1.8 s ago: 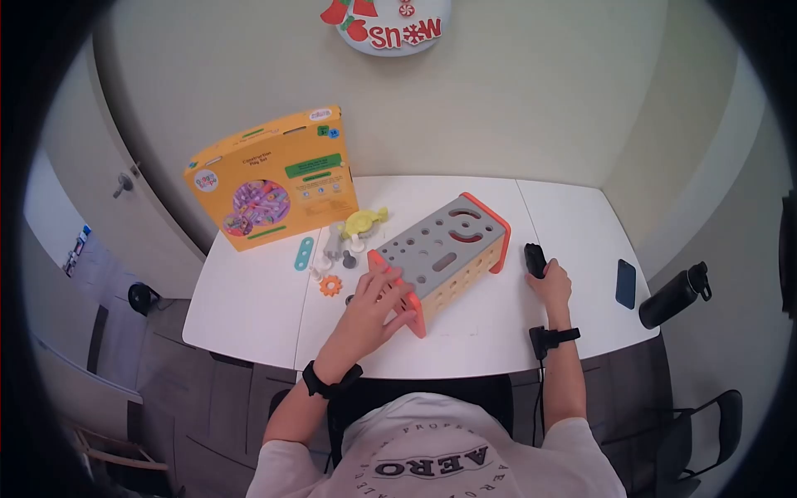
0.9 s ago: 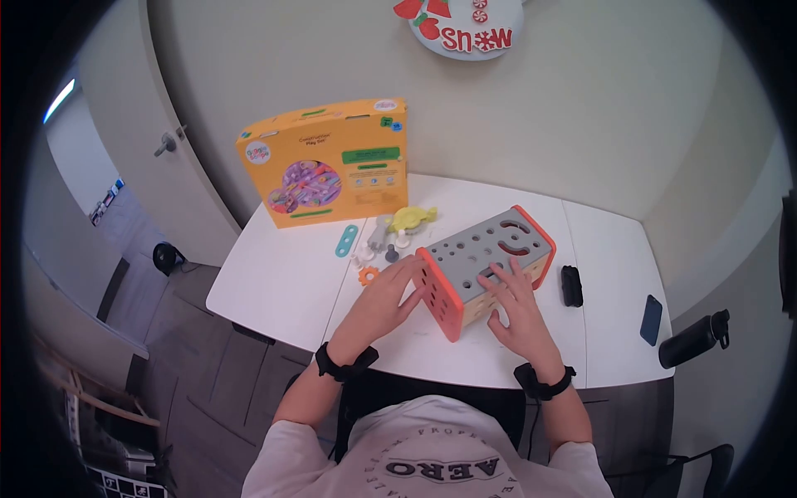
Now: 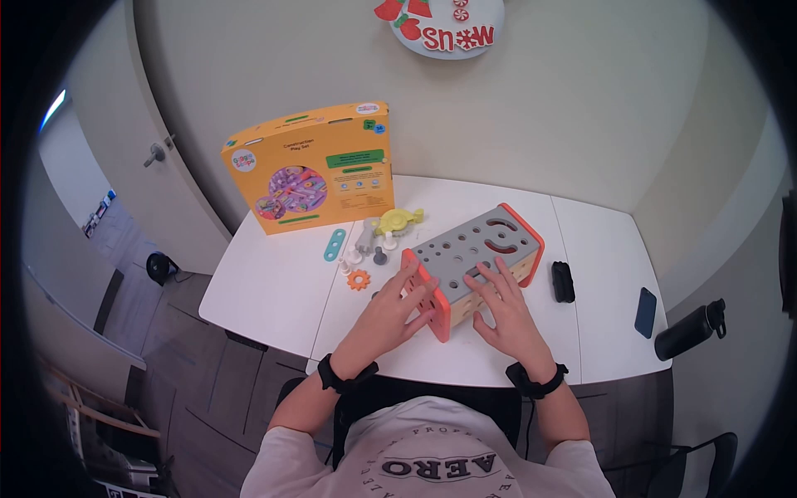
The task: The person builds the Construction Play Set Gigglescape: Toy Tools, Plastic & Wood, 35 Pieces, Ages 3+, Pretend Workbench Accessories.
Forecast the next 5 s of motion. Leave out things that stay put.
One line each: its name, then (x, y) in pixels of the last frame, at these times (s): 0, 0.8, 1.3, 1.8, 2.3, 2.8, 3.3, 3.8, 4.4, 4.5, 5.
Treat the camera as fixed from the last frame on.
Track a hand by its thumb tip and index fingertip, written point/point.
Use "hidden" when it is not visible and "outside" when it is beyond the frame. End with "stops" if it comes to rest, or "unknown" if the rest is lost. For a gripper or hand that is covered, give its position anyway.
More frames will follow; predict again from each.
yellow toy circular saw: (392, 223) (392, 223) (396, 222) (411, 175) (442, 233) (455, 243) stops
white toy bolt: (389, 242) (389, 242) (389, 242) (389, 242) (389, 242) (389, 242) (389, 242) (389, 242) (400, 226) (405, 222) (462, 322)
left hand: (430, 315)/(436, 282) (374, 241)/(370, 232) (372, 240)/(365, 227) (397, 212)/(388, 172) (425, 242)/(432, 206) (434, 250)/(436, 210) (438, 255)/(438, 210) (367, 234)/(370, 222) (391, 224)/(392, 217) (395, 226)/(396, 218) (436, 333)/(447, 318)

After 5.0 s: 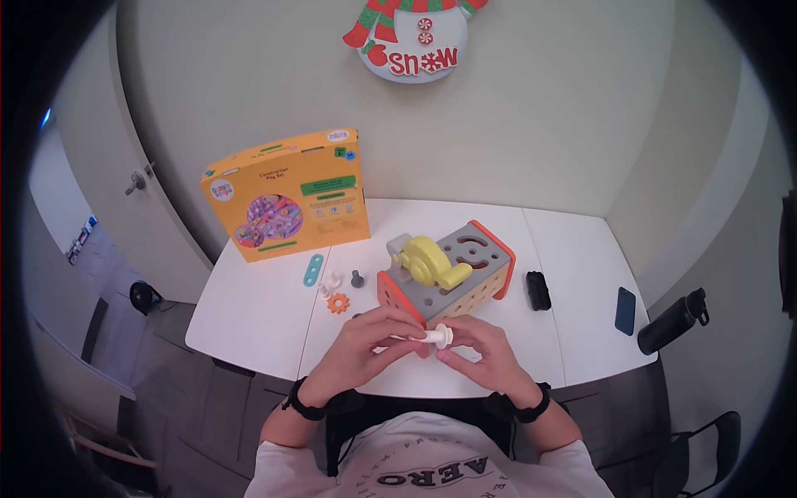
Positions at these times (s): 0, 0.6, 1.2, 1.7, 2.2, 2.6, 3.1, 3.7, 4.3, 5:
white toy bolt: (437, 336) (511, 245) (498, 245) (498, 247) (492, 255) (464, 259) (474, 255) (497, 246) stops
left hand: (413, 348)/(422, 333) (422, 336)/(427, 316) (420, 338)/(428, 316) (421, 337)/(427, 317) (421, 338)/(426, 318) (420, 337)/(428, 315) (421, 336)/(425, 320) stops
right hand: (438, 356)/(435, 322) (507, 250)/(510, 236) (492, 251)/(503, 244) (495, 246)/(506, 246) (509, 240)/(509, 229) (475, 280)/(473, 252) (475, 263)/(469, 250) (501, 248)/(494, 238) (490, 234)/(510, 234) (491, 242)/(503, 241)

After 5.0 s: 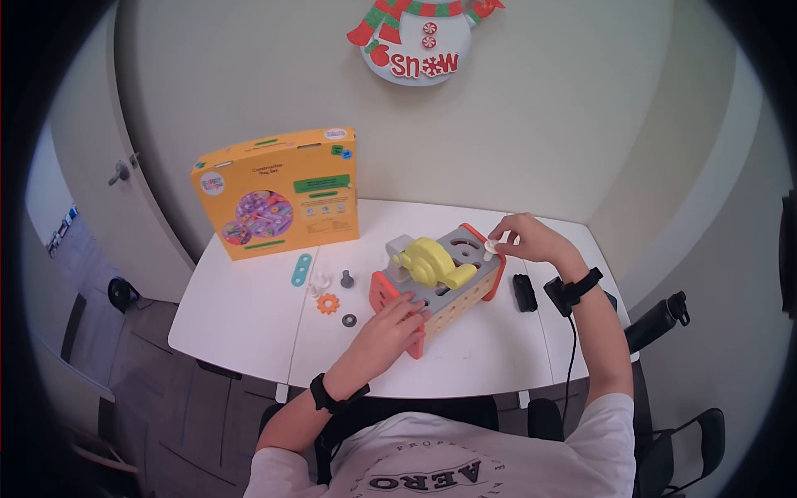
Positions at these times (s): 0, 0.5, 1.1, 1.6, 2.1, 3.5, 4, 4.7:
right hand: (488, 244)/(498, 244) (494, 244)/(498, 239) (488, 238)/(503, 242) (487, 230)/(493, 234) (487, 239)/(497, 251) (487, 236)/(507, 259) (488, 236)/(521, 256) (496, 233)/(521, 258)

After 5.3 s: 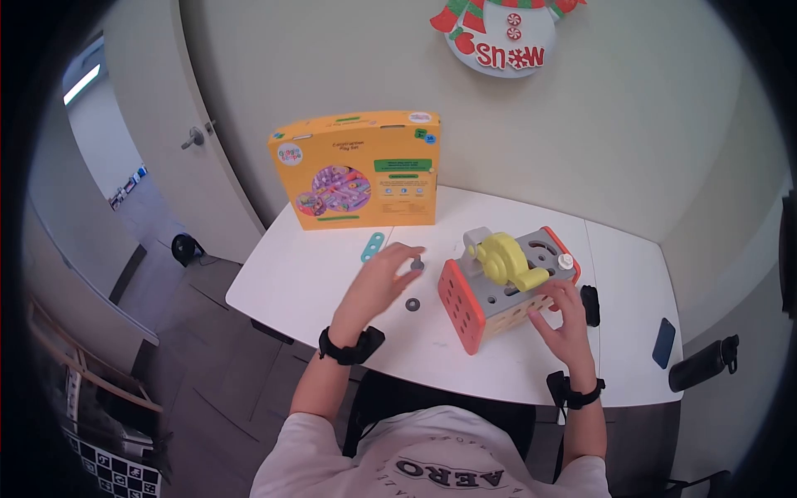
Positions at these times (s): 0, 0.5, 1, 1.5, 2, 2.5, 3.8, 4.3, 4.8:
toy workbench with grey top and orange ends: (508, 288) (514, 287) (517, 287) (516, 287) (514, 287) (513, 288) (511, 285) (515, 285) (503, 265)
white toy bolt: (389, 255) (387, 252) (414, 227) (434, 288) (438, 286) (449, 284) hidden hidden hidden
left hand: (420, 278)/(422, 253) (389, 262)/(387, 251) (405, 227)/(407, 217) (444, 294)/(443, 272) (445, 295)/(439, 280) (443, 292)/(441, 274) (482, 336)/(459, 264) (480, 331)/(456, 260) (464, 292)/(438, 239)
right hand: (529, 315)/(538, 295) (519, 320)/(524, 292) (519, 322)/(523, 294) (516, 323)/(522, 292) (514, 324)/(522, 293) (515, 324)/(522, 292) (583, 292)/(584, 293) (484, 341)/(482, 339) (473, 318)/(473, 306)

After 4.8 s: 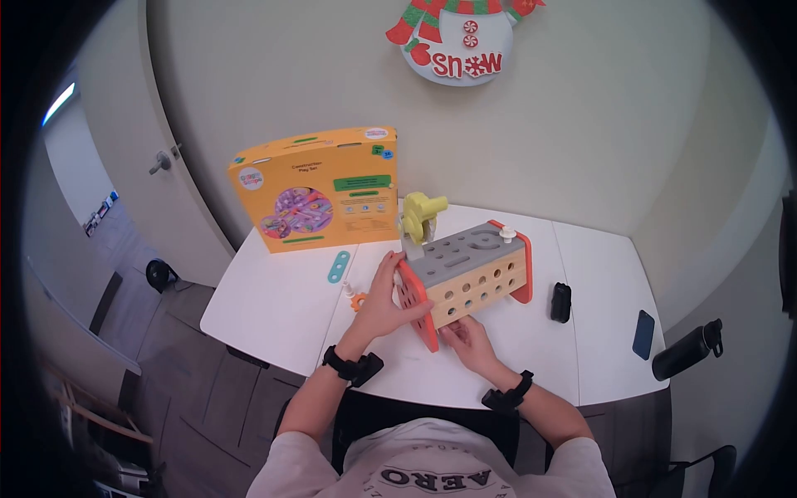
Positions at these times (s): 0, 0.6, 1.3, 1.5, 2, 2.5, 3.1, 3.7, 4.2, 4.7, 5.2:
toy workbench with grey top and orange ends: (467, 276) (459, 261) (462, 268) (463, 269) stops
left hand: (429, 306)/(400, 255) (409, 265)/(390, 240) (414, 273)/(395, 247) (416, 274)/(395, 247) (416, 274)/(395, 248) (415, 276)/(396, 246) (414, 277)/(396, 246) (420, 280)/(399, 251) stops
right hand: (442, 330)/(441, 319) (435, 286)/(433, 276) (413, 282)/(415, 266) (418, 283)/(418, 268) (417, 289)/(416, 269) (419, 291)/(418, 271) (420, 289)/(419, 271) (422, 286)/(424, 267) (434, 275)/(429, 266) (451, 266)/(439, 262) (445, 267)/(435, 262)

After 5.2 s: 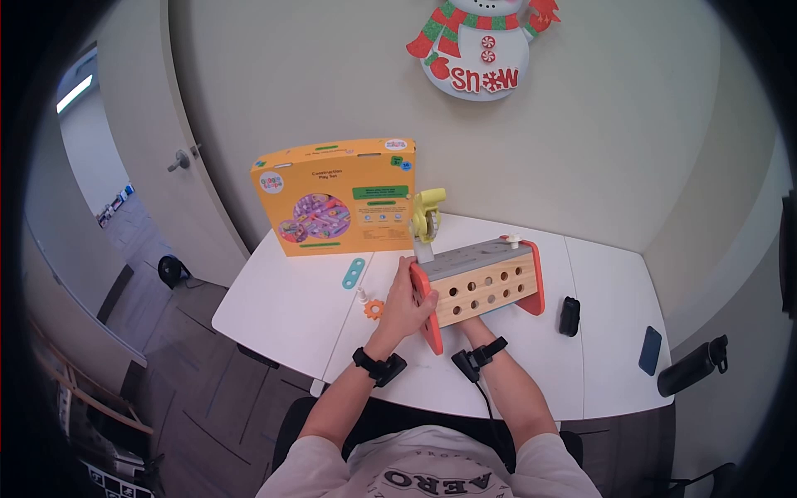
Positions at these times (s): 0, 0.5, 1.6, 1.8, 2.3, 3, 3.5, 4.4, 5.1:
toy workbench with grey top and orange ends: (478, 284) (478, 284) (478, 284) (478, 285) (480, 285) (481, 285) (481, 287) (489, 304) (483, 301)
left hand: (435, 294)/(414, 259) (435, 295)/(414, 259) (437, 298)/(413, 260) (435, 297)/(412, 259) (438, 300)/(415, 261) (438, 300)/(415, 261) (443, 303)/(419, 264) (455, 344)/(424, 275) (383, 291)/(388, 279)
right hand: (458, 278)/(448, 273) (458, 279)/(450, 273) (451, 284)/(447, 275) (450, 284)/(448, 275) (449, 286)/(448, 275) (435, 296)/(434, 279) (438, 339)/(429, 312) (454, 384)/(449, 362) (447, 384)/(443, 355)

